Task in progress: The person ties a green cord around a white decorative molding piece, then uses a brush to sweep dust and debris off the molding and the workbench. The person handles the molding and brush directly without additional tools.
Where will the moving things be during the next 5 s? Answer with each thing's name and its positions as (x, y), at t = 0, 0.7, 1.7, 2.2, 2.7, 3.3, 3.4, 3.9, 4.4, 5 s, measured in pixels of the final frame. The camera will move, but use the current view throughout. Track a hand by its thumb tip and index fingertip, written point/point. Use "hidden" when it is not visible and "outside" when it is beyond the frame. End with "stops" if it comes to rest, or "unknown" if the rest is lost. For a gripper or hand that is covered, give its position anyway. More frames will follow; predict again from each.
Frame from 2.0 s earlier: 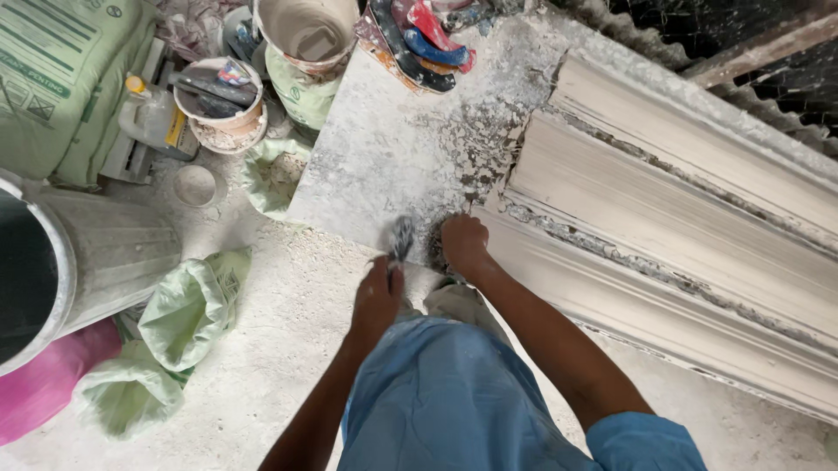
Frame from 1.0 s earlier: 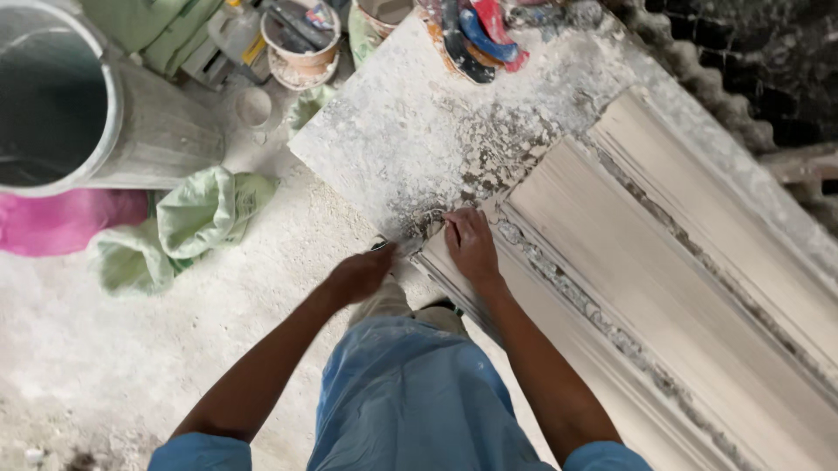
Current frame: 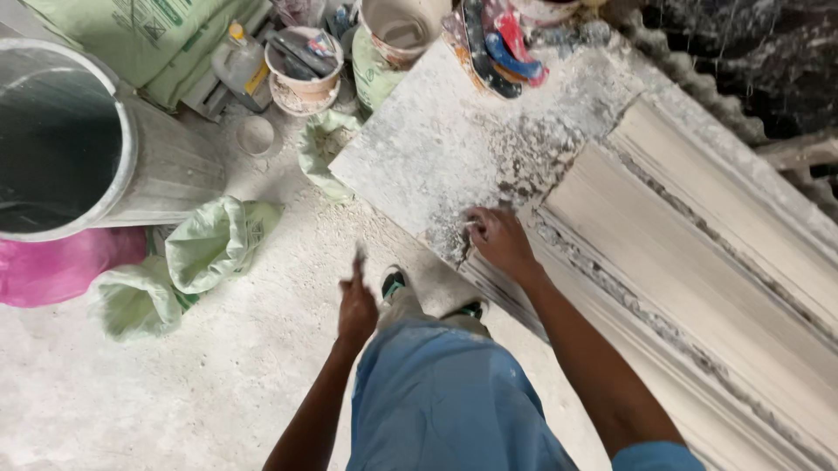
plaster-covered metal scraper knife: (359, 268) (458, 274) (465, 262) (466, 264) (470, 258) (440, 263) (437, 257) (468, 262) (478, 264) (472, 256)
left hand: (375, 283)/(359, 257) (443, 292)/(448, 271) (452, 290)/(454, 275) (450, 282)/(451, 266) (461, 282)/(460, 269) (451, 265)/(442, 264) (443, 268)/(435, 262) (451, 277)/(459, 257) (462, 290)/(464, 268) (457, 273)/(462, 256)
right hand: (472, 230)/(473, 211) (490, 245)/(505, 222) (472, 266)/(499, 227) (478, 264)/(499, 227) (476, 264)/(498, 229) (467, 253)/(483, 232) (462, 246)/(478, 231) (503, 256)/(487, 266) (508, 260)/(514, 257) (507, 260)/(515, 239)

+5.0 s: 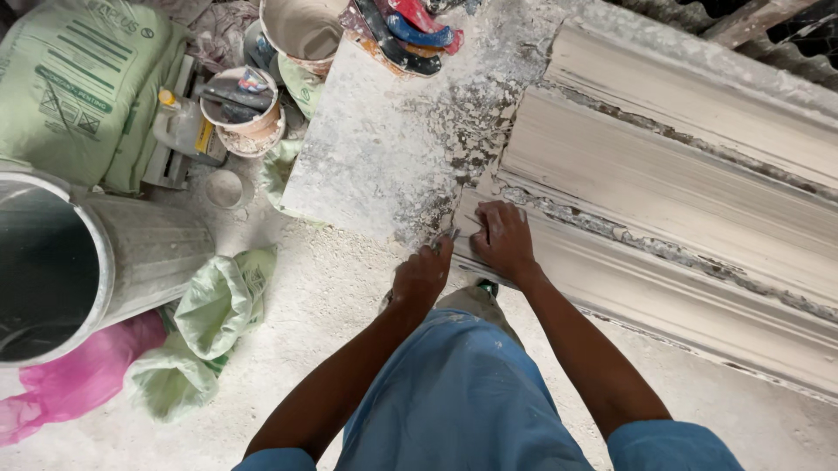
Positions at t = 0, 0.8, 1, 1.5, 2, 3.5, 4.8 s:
plaster-covered metal scraper knife: (448, 238) (442, 219) (444, 220) (442, 204) (440, 188) (478, 221) (584, 258)
left hand: (439, 259)/(438, 241) (427, 244)/(428, 227) (427, 254)/(432, 232) (452, 232)/(443, 214) (437, 204)/(433, 186) (440, 235)/(449, 213) (566, 250)/(570, 248)
right hand: (481, 231)/(482, 208) (472, 239)/(473, 219) (467, 234)/(474, 219) (464, 232)/(474, 223) (484, 212)/(482, 211) (492, 232)/(485, 216) (650, 312)/(724, 334)

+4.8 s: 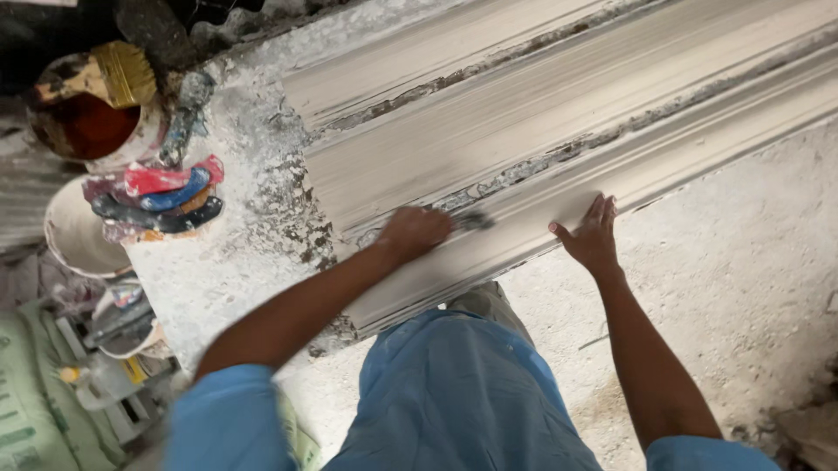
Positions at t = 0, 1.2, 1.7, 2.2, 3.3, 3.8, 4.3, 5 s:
plaster-covered metal scraper knife: (461, 222) (552, 177) (762, 86) outside outside outside outside outside
left hand: (444, 229)/(445, 225) (530, 186)/(532, 172) (747, 92)/(738, 90) outside outside outside outside outside
right hand: (541, 220)/(607, 185) (651, 232)/(651, 228) (746, 175)/(742, 172) (836, 116)/outside outside outside outside outside

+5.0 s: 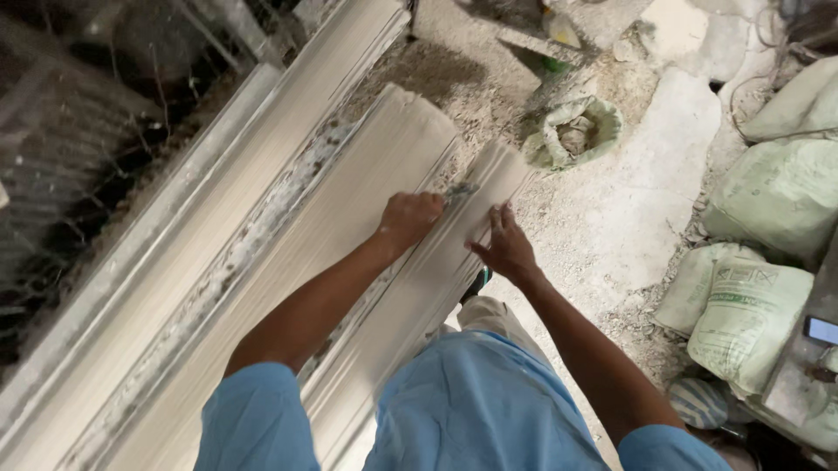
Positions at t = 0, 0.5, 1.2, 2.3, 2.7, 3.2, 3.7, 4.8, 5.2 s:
plaster-covered metal scraper knife: (453, 195) (486, 153) (516, 207) (540, 175) (528, 158) (539, 139) (519, 135) (483, 148) (514, 163)
left hand: (443, 199)/(437, 198) (472, 163)/(466, 166) (507, 227)/(504, 229) (462, 195)/(449, 178) (463, 193)/(448, 177) (466, 193)/(451, 175) (461, 193)/(445, 178) (485, 162)/(476, 159) (521, 181)/(504, 167)
right hand: (461, 244)/(496, 198) (467, 244)/(496, 200) (538, 226)/(526, 210) (539, 172)/(530, 165) (533, 161)/(521, 159) (531, 142)/(520, 138) (534, 137)/(523, 134) (488, 117)/(481, 119) (523, 162)/(506, 169)

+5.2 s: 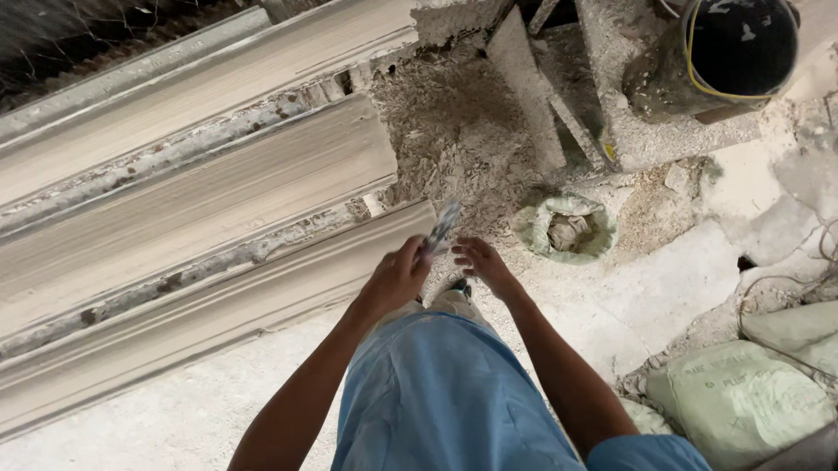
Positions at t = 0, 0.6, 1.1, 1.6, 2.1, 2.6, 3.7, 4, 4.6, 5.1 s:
plaster-covered metal scraper knife: (439, 233) (438, 230) (431, 247) (264, 367) outside outside outside outside outside outside
left hand: (433, 253)/(429, 231) (455, 249)/(439, 247) (436, 269)/(439, 251) (274, 382)/(257, 369) outside outside outside outside outside outside
right hand: (458, 235)/(447, 231) (471, 231)/(441, 239) (475, 223)/(447, 221) (425, 206)/(428, 192) (96, 384)/(116, 377) outside outside outside outside outside

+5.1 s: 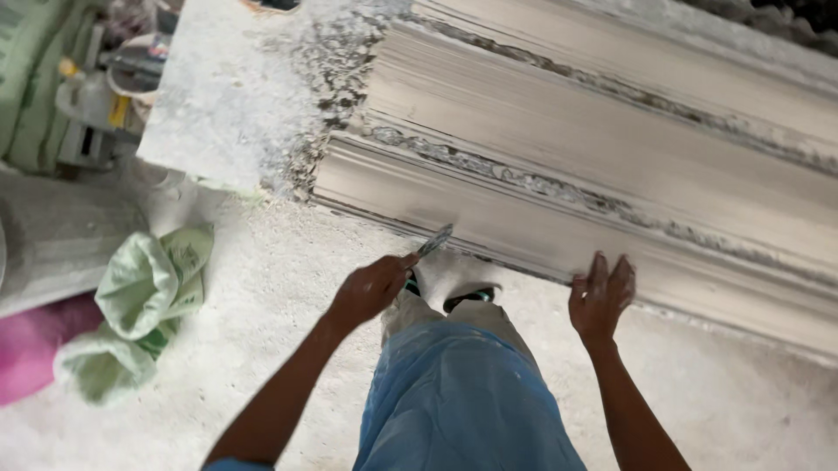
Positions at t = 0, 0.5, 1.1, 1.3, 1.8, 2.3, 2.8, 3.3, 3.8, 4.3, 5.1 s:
plaster-covered metal scraper knife: (427, 247) (444, 237) (567, 279) (623, 297) (728, 320) outside outside outside outside outside outside
left hand: (408, 275)/(417, 258) (420, 248)/(434, 241) (552, 291)/(559, 285) (613, 313)/(611, 306) (708, 329)/(715, 320) outside outside outside outside outside outside
right hand: (577, 268)/(599, 244) (619, 292)/(648, 276) (638, 308)/(641, 282) (668, 338)/(685, 315) (700, 384)/(709, 372) (816, 448)/(825, 435) outside outside outside outside outside

